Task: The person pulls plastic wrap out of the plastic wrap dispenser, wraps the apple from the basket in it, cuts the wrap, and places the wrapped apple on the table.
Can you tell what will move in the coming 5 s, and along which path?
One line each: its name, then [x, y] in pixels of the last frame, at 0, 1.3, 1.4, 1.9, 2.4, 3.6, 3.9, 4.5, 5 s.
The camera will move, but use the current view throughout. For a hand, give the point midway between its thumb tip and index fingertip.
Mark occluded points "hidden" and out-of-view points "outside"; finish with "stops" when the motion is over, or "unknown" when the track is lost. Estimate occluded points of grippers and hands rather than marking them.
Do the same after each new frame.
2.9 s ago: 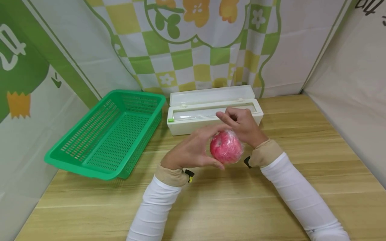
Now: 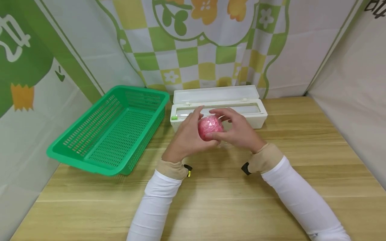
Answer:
red apple: [210, 128] [200, 126] [201, 126] [202, 128] [210, 129] [213, 131] [214, 132] [211, 130] [215, 132]
clear plastic wrap sheet: [213, 127] [216, 120] [218, 120] [219, 122] [225, 122] [228, 121] stops
left hand: [207, 123] [201, 122] [200, 122] [201, 123] [209, 127] [213, 129] [213, 129] [211, 127] [214, 130]
right hand: [203, 124] [227, 106] [227, 104] [226, 105] [233, 99] [235, 100] [236, 93] [238, 101] [236, 102]

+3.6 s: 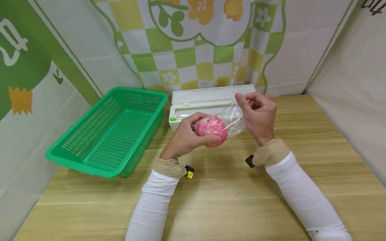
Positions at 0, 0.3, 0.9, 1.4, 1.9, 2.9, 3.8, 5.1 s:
red apple: [211, 131] [212, 132] [209, 130] [213, 132] [217, 135] [223, 138] [227, 138] hidden
clear plastic wrap sheet: [226, 121] [228, 122] [226, 121] [228, 123] [228, 126] [229, 135] [234, 137] hidden
left hand: [211, 129] [211, 129] [209, 127] [212, 130] [217, 132] [219, 137] [223, 135] unknown
right hand: [233, 99] [234, 93] [236, 100] [234, 101] [229, 104] [220, 114] [209, 115] unknown

